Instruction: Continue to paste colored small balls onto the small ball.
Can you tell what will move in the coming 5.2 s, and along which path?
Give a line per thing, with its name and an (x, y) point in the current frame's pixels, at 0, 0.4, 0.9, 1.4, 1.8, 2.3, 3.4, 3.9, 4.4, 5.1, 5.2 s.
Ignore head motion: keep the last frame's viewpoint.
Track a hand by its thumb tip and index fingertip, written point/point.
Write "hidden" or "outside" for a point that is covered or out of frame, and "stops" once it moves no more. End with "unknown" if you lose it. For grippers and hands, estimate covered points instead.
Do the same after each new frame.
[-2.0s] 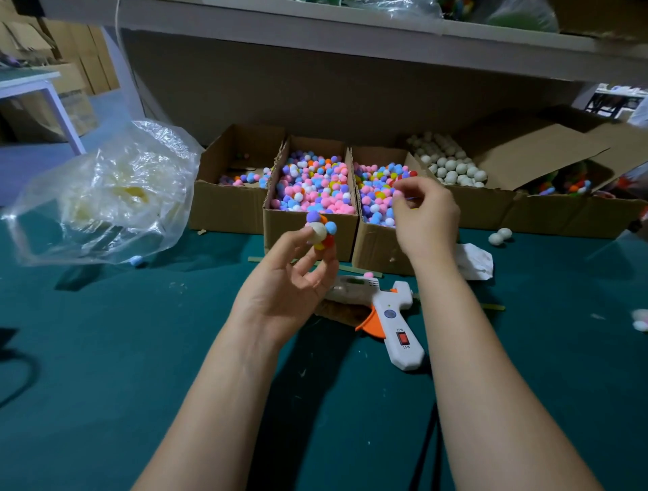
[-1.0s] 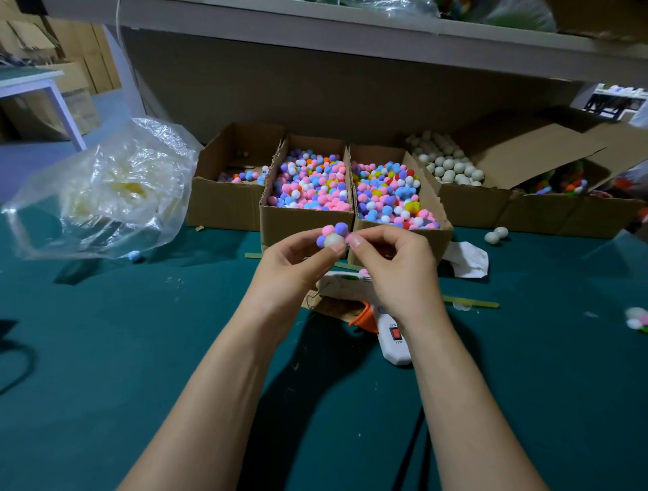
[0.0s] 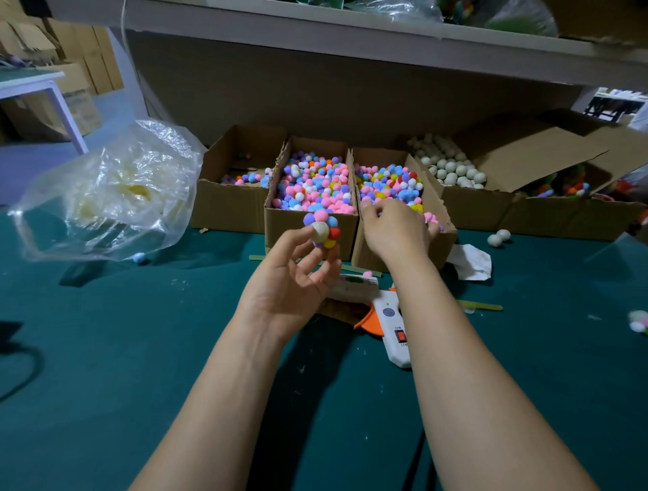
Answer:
white ball decorated with colored pom-poms: (320, 230) (318, 229) (307, 224) (311, 225) (315, 227) (323, 230) (331, 236) (325, 232) (286, 226) (350, 192) (360, 181)
pink pom-pom: (321, 216) (319, 214) (305, 209) (309, 210) (314, 212) (323, 217) (337, 223) (325, 218) (273, 216) (336, 184) (345, 174)
purple pom-pom: hidden hidden hidden hidden hidden (375, 187) (347, 232) (336, 224) (284, 209) (347, 177) (356, 166)
left hand: (321, 230)/(333, 225) (318, 227)/(331, 221) (306, 221)/(322, 219) (309, 223)/(325, 221) (314, 225)/(327, 221) (328, 232)/(328, 221) (336, 236)/(341, 227) (326, 232)/(331, 227) (286, 222)/(296, 223) (360, 190)/(353, 187) (369, 180)/(364, 180)
right hand: (369, 195)/(373, 214) (391, 206)/(385, 199) (374, 204)/(371, 203) (369, 213)/(369, 203) (369, 212)/(366, 201) (381, 182)/(377, 172) (355, 226)/(351, 224) (376, 225)/(368, 220) (419, 228)/(401, 231) (424, 204)/(414, 196) (420, 197)/(418, 181)

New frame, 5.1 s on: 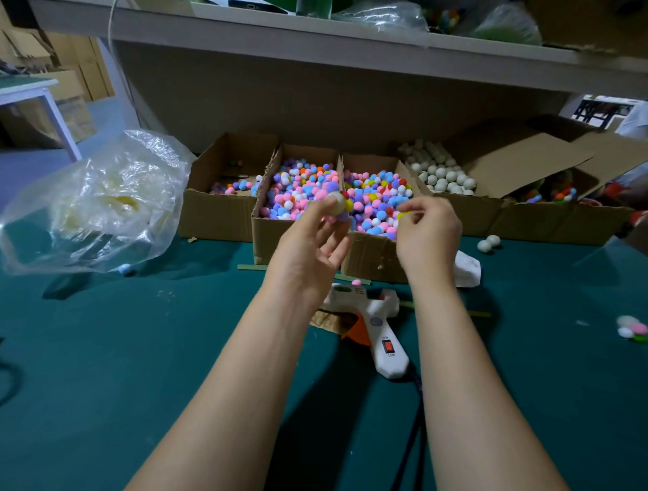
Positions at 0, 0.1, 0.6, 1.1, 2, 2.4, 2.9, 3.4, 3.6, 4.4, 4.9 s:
white ball decorated with colored pom-poms: (335, 202) (345, 191) (351, 201) (333, 245) (319, 242) (312, 240) (328, 246) (336, 253) (335, 255) (303, 234) (307, 236)
pink pom-pom: (321, 194) (330, 184) (337, 196) (321, 238) (307, 235) (298, 234) (316, 238) (326, 244) (325, 246) (286, 232) (290, 233)
purple pom-pom: (332, 187) (341, 176) (345, 189) (331, 231) (318, 228) (307, 226) (328, 232) (336, 239) (336, 242) (293, 222) (296, 223)
yellow pom-pom: hidden hidden (408, 187) (361, 225) hidden hidden (353, 239) (347, 244) (346, 248) (304, 219) (307, 221)
white pom-pom: hidden hidden hidden (350, 242) (356, 245) (388, 277) (372, 293) stops
left hand: (344, 200)/(338, 197) (354, 190)/(349, 190) (361, 202)/(360, 200) (337, 246)/(340, 242) (323, 241)/(327, 241) (317, 239)/(321, 238) (332, 247)/(337, 243) (343, 251)/(343, 242) (342, 251)/(342, 246) (305, 231)/(311, 228) (306, 233)/(315, 234)
right hand: (411, 212)/(401, 204) (407, 205)/(406, 189) (414, 186)/(407, 176) (363, 222)/(364, 214) (358, 238)/(359, 241) (401, 263)/(393, 265) (354, 240)/(349, 228) (351, 240)/(347, 234) (350, 244)/(344, 242) (382, 223)/(397, 207) (388, 204)/(386, 197)

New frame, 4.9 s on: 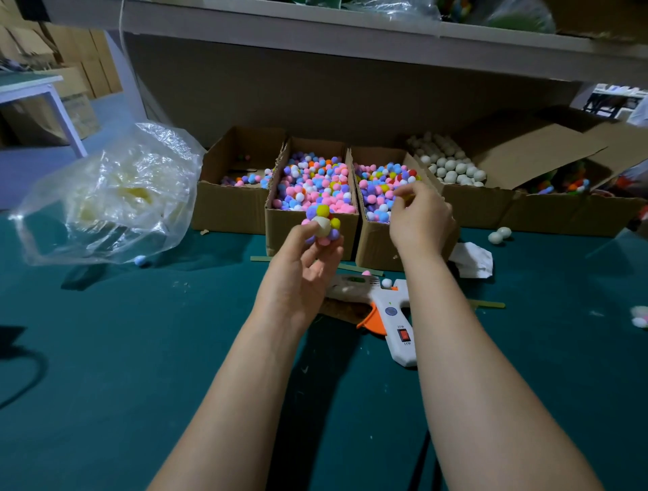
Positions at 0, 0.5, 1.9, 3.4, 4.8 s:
white ball decorated with colored pom-poms: (322, 226) (333, 229) (369, 186) (338, 236) (337, 245)
pink pom-pom: (306, 223) (318, 223) (355, 182) (324, 233) (327, 234)
purple pom-pom: (312, 213) (325, 215) (362, 173) (331, 222) (340, 231)
yellow pom-pom: (323, 211) (336, 214) (373, 172) (343, 221) (347, 239)
orange pom-pom: hidden hidden hidden (355, 232) (351, 246)
left hand: (322, 222)/(330, 224) (339, 227)/(344, 226) (377, 185)/(375, 185) (340, 235)/(346, 230) (339, 241)/(344, 238)
right hand: (401, 195)/(398, 188) (385, 212)/(388, 206) (415, 220)/(422, 207) (358, 224)/(357, 219) (350, 245)/(342, 234)

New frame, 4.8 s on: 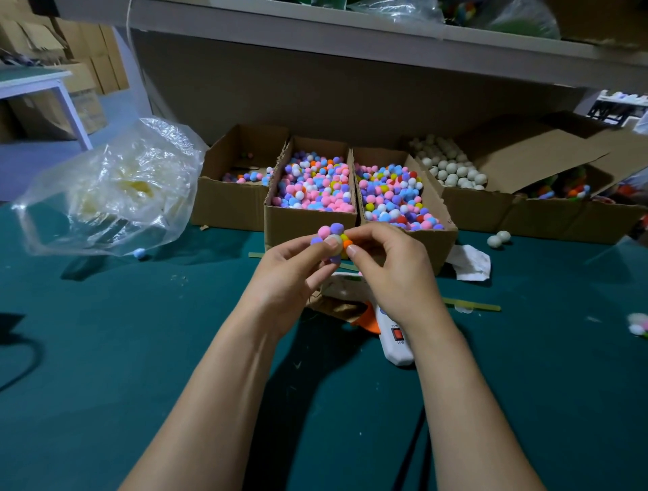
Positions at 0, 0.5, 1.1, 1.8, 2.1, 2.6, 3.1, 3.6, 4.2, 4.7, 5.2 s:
white ball decorated with colored pom-poms: (333, 243) (331, 245) (329, 247) (321, 245) (324, 246) (322, 249) (324, 241) (321, 238) (325, 236) (323, 239) (316, 236)
pink pom-pom: (324, 232) (321, 234) (331, 233) (329, 234) (335, 242) hidden hidden hidden hidden hidden hidden
purple pom-pom: (336, 229) (333, 230) (339, 240) (333, 244) (335, 251) hidden hidden hidden hidden hidden hidden
yellow pom-pom: (343, 237) (343, 237) (342, 248) (328, 255) (328, 259) (319, 263) hidden hidden hidden hidden hidden
orange pom-pom: (347, 244) (344, 248) (336, 258) (317, 259) (316, 260) (311, 250) (307, 239) (304, 234) (308, 233) (307, 236) (299, 232)
left hand: (335, 239)/(341, 236) (333, 243)/(338, 243) (334, 243)/(336, 243) (324, 238)/(322, 229) (328, 241)/(332, 234) (329, 240)/(326, 226) (330, 237)/(329, 230) (326, 232)/(330, 224) (328, 231)/(333, 222) (329, 236)/(334, 228) (321, 233)/(321, 222)
right hand: (347, 243)/(339, 232) (353, 240)/(341, 210) (339, 246)/(333, 239) (338, 244)/(329, 228) (333, 250)/(333, 242) (336, 243)/(336, 230) (340, 240)/(336, 227) (341, 235)/(343, 231) (344, 232)/(343, 229) (338, 237)/(337, 236) (345, 236)/(336, 233)

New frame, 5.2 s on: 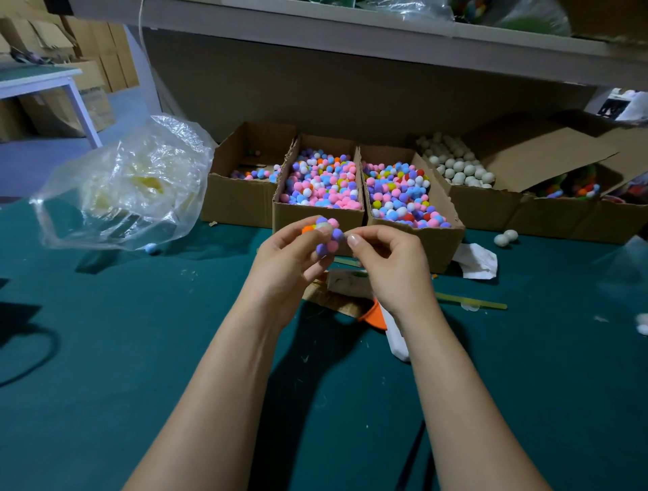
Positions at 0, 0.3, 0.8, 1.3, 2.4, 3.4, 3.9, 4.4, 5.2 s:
white ball decorated with colored pom-poms: (324, 233) (278, 204) (270, 112) (294, 109) (269, 186) (299, 215) (312, 217) (329, 225) (330, 228)
yellow pom-pom: hidden hidden hidden (282, 111) hidden (284, 211) (299, 211) (318, 216) (320, 217)
orange pom-pom: (308, 229) (262, 205) (255, 107) (284, 104) (256, 176) (291, 203) (306, 204) (329, 211) (331, 214)
left hand: (330, 229)/(330, 219) (285, 195)/(273, 199) (280, 112)/(279, 105) (299, 108)/(301, 106) (280, 181)/(282, 179) (303, 215)/(307, 209) (315, 216)/(318, 212) (331, 227)/(338, 224) (332, 230)/(339, 229)
right hand: (353, 233)/(344, 230) (333, 196)/(321, 188) (311, 158)/(314, 151) (308, 158)/(322, 165) (343, 180)/(321, 164) (315, 199)/(310, 194) (334, 208)/(324, 188) (342, 231)/(340, 215) (340, 234)/(340, 227)

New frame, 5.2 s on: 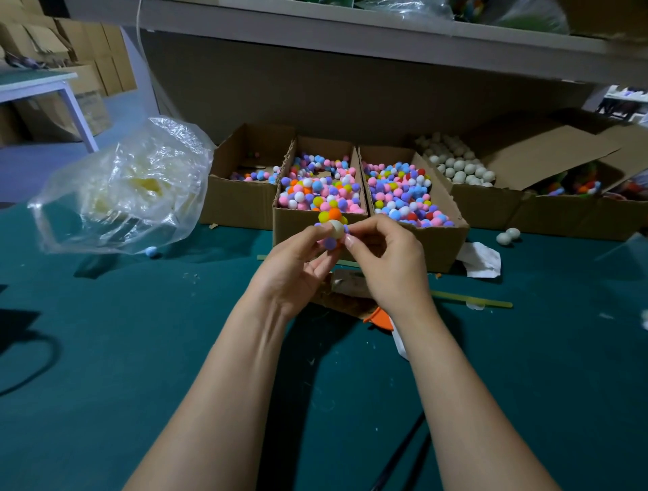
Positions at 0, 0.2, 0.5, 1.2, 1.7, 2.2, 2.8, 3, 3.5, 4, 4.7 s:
white ball decorated with colored pom-poms: (334, 228) (328, 224) (307, 218) (300, 220) (315, 221) (296, 215) (282, 210) (281, 209) (298, 212) (330, 218) (332, 224)
yellow pom-pom: (324, 217) (319, 215) (294, 209) (288, 215) (303, 211) (285, 206) (273, 197) (272, 195) (289, 200) (326, 204) (328, 210)
orange pom-pom: (335, 214) (329, 211) (304, 204) (295, 207) (312, 207) (294, 201) (284, 196) (281, 195) (299, 198) (338, 206) (340, 212)
pink pom-pom: hidden hidden hidden hidden hidden hidden hidden hidden (330, 174) (345, 216) (346, 223)
left hand: (336, 230)/(343, 228) (329, 224)/(334, 221) (310, 216)/(312, 214) (302, 220)/(314, 217) (314, 220)/(320, 215) (297, 211)/(304, 213) (280, 206)/(290, 203) (279, 205)/(289, 202) (301, 210)/(304, 210) (334, 217)/(338, 210) (337, 224)/(335, 218)
right hand: (344, 234)/(343, 227) (340, 231)/(339, 222) (365, 207)/(355, 195) (337, 186)/(341, 177) (349, 204)/(347, 194) (349, 184)/(345, 178) (309, 196)/(316, 193) (325, 193)/(326, 180) (332, 173)/(332, 165) (346, 211)/(346, 206) (343, 216)/(345, 214)

